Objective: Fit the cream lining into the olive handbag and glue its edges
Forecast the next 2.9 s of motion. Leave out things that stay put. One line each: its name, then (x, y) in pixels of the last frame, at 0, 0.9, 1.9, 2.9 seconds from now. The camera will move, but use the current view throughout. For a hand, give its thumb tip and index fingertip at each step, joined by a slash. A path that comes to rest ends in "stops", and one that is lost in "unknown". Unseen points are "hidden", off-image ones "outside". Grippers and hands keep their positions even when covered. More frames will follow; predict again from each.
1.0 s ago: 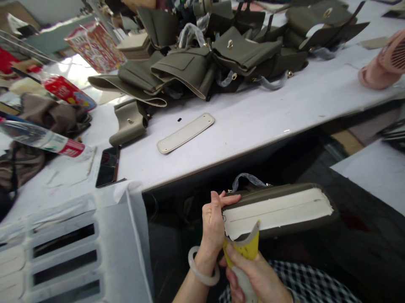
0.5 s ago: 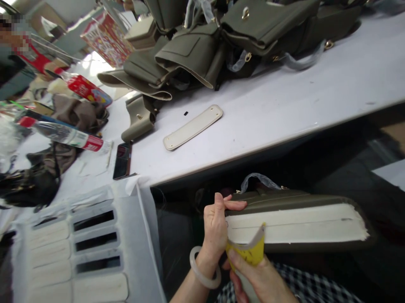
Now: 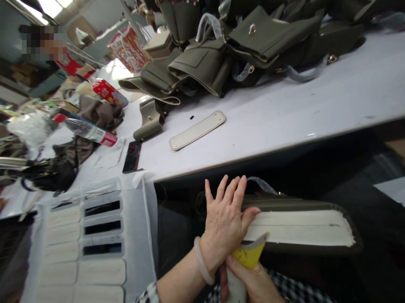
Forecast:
olive handbag with cream base: (296, 227) (280, 230) (277, 227) (276, 224)
yellow scraper with white handle: (244, 264) (271, 112) (271, 116) (271, 116)
left hand: (258, 208)/(246, 178) (213, 232)/(212, 210) (215, 228)/(215, 207) (217, 243)/(214, 209)
right hand: (225, 251)/(223, 272) (258, 118)/(270, 102) unknown

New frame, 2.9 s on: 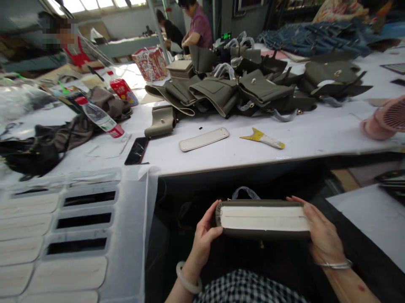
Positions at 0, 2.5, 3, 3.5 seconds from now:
olive handbag with cream base: (265, 218) hidden (271, 223) (263, 210)

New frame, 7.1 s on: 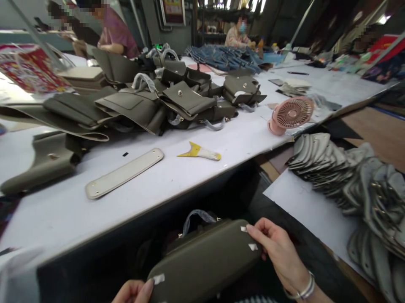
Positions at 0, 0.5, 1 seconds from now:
olive base panel with four studs: (205, 263) (214, 262) (213, 262)
right hand: (248, 224)/(256, 239) (249, 228)/(255, 238) (247, 228)/(254, 230)

